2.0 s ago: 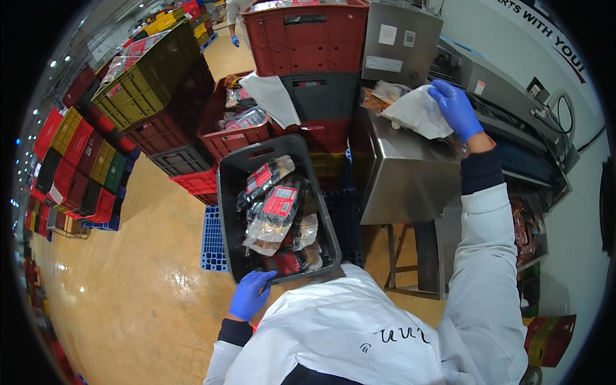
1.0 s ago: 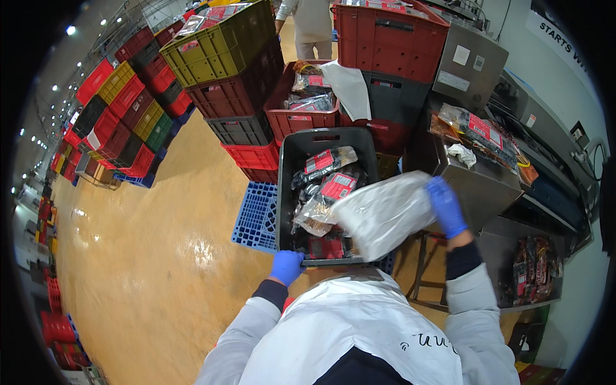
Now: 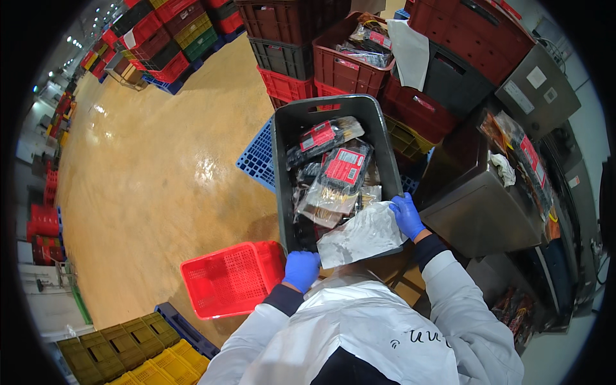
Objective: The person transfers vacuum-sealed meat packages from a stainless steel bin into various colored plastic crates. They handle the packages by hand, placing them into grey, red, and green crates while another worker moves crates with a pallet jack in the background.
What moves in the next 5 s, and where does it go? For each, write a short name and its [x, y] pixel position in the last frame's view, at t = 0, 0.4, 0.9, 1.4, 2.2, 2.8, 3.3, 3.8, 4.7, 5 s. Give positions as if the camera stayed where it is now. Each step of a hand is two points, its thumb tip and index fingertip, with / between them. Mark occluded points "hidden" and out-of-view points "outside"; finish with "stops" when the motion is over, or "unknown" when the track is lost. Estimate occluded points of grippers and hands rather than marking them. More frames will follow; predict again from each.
dark grey plastic crate of meat packages: [337, 178] [330, 181] [301, 153] [270, 119] [275, 129] [263, 121] [263, 111] [279, 109] stops
white plastic sheet: [361, 236] [358, 233] [317, 196] [275, 150] [290, 165] [256, 157] [250, 143] [264, 151] stops
left hand: [315, 265]/[313, 264] [311, 265]/[310, 265] [261, 220]/[265, 219] [218, 163]/[221, 162] [237, 192]/[242, 192] [211, 171]/[217, 170] [207, 149]/[211, 150] [192, 116]/[197, 111] [176, 146]/[179, 141] [169, 179]/[170, 175]
right hand: [391, 205]/[393, 205] [388, 204]/[387, 202] [346, 173]/[347, 172] [295, 132]/[296, 129] [312, 142]/[313, 141] [288, 145]/[286, 143] [275, 132]/[277, 133] [290, 138]/[293, 139] stops

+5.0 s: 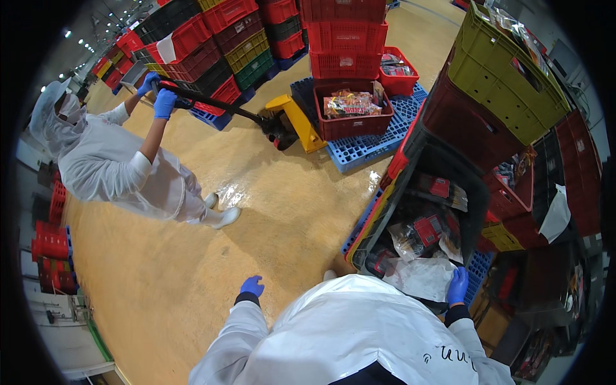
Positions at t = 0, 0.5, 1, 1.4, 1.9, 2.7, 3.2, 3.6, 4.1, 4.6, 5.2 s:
white plastic sheet: [421, 278] [421, 275] [474, 230] [489, 173] [455, 185] [399, 187] [407, 246] [402, 318] [344, 340] [344, 313] [343, 241]
olive green crate of meat packages: [505, 77] [505, 77] [505, 77] [505, 77] [505, 77] [505, 77] [505, 77] [505, 77] [505, 77] [505, 77] [491, 92]
left hand: [263, 285]/[261, 278] [265, 279]/[260, 269] [365, 216]/[364, 194] [476, 160]/[475, 159] [447, 164]/[448, 161] [373, 176]/[376, 171] [371, 239]/[369, 225] [387, 308]/[403, 274] [332, 335]/[340, 329] [312, 305]/[319, 302] [310, 243]/[327, 236]
right hand: [455, 271]/[456, 270] [455, 271]/[456, 270] [508, 227]/[504, 224] [522, 201]/[517, 192] [478, 227]/[478, 220] [441, 211]/[438, 208] [455, 265]/[452, 263] [436, 312]/[434, 306] [378, 347]/[379, 340] [422, 310]/[425, 308] [507, 64]/[530, 43]

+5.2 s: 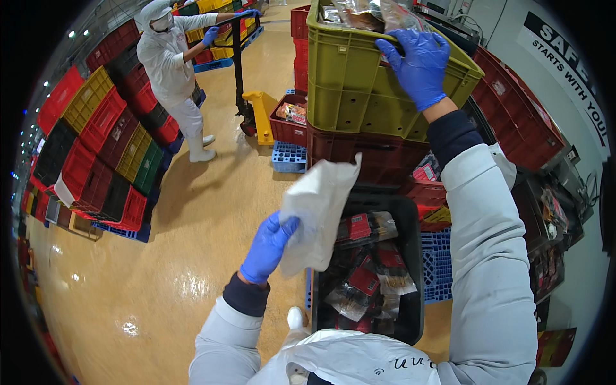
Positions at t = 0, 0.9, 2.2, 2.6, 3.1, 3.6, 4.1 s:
white plastic sheet: [316, 214] [322, 168] [313, 138] stops
olive green crate of meat packages: [385, 77] [390, 70] [358, 52] stops
red perforated plastic crate: hidden hidden outside outside outside [423, 384] [457, 288]
left hand: [293, 219]/[303, 212] [292, 148]/[301, 146] [336, 256]/[339, 233] [395, 313]/[408, 290] [385, 317]/[400, 292] [390, 318]/[398, 293] [385, 308]/[383, 294]
right hand: [381, 48]/[393, 29] [381, 6]/[398, 12] [399, 373]/[408, 363] [384, 384]/[394, 380] [391, 366]/[389, 377] outside [458, 317]/[460, 306]

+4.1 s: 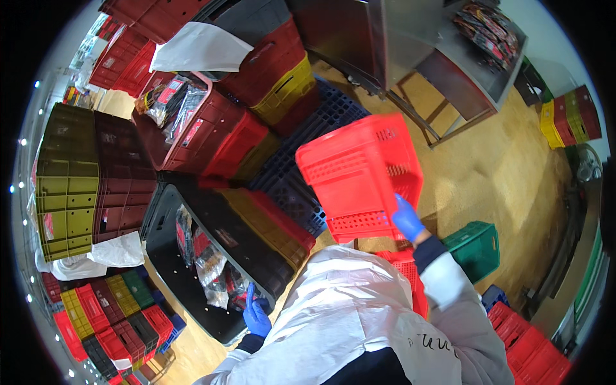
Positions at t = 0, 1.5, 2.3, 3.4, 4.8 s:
red perforated plastic crate: [361, 178] [315, 175] stops
left hand: [257, 302]/[252, 287] [391, 165]/[386, 141] [472, 73]/[473, 54] [472, 61]/[466, 62] [462, 53]/[459, 54]
right hand: [392, 214]/[386, 196] [483, 206]/[481, 199] [519, 117]/[515, 111] [473, 54]/[470, 54] [470, 26]/[466, 19]

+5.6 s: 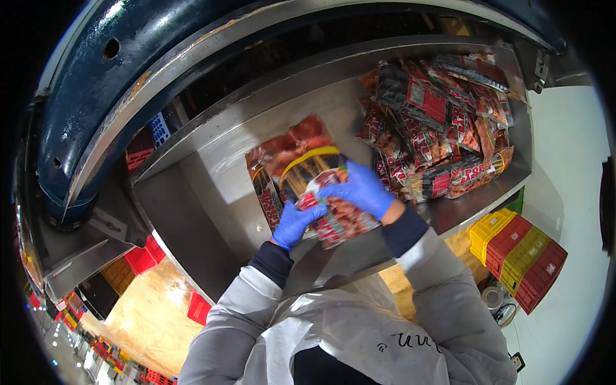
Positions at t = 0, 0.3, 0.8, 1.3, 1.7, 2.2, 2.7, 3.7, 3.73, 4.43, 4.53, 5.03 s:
stack of vacuum-sealed meat skewer packages: [300, 183] [288, 189] [293, 192] [292, 200] [300, 200] [215, 258] [143, 258] [139, 246] stops
left hand: [320, 205]/[310, 182] [290, 196]/[273, 186] [294, 197]/[291, 193] [268, 197]/[265, 188] [281, 213]/[272, 196] [191, 338]/[169, 312] [133, 303]/[122, 304] [170, 293]/[152, 287] [170, 291]/[152, 285] [283, 285]/[277, 271] [286, 298]/[280, 288] [239, 376]/[224, 377]
right hand: [331, 178]/[347, 147] [397, 110]/[412, 83] [436, 113]/[443, 96] [289, 189]/[306, 164] [285, 205]/[288, 179] [185, 338]/[152, 291] [125, 301]/[104, 290] [227, 271]/[215, 265] [237, 265]/[225, 260] [426, 200]/[434, 195] [424, 198]/[433, 190] [389, 196]/[395, 176]

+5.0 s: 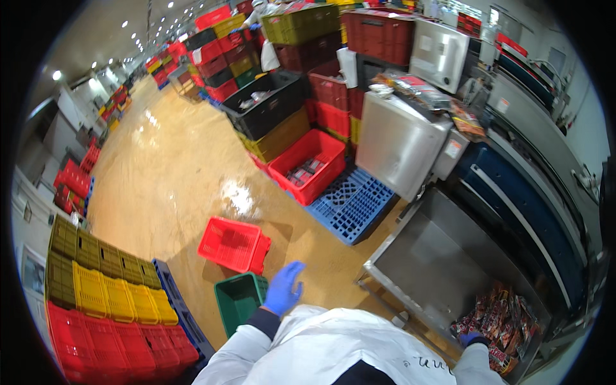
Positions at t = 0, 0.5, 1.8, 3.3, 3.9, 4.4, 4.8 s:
left hand: [302, 284]/[303, 266] [236, 277]/[227, 263] [217, 233]/[205, 228] [218, 240]/[210, 234] [220, 235]/[212, 230] [215, 242]/[208, 237] [244, 223]/[237, 215]
right hand: [462, 336]/[468, 334] [406, 248]/[403, 245] [407, 107]/[416, 92] [409, 110]/[418, 93] [407, 113]/[418, 95] [384, 102]/[385, 80] [339, 154]/[335, 144]

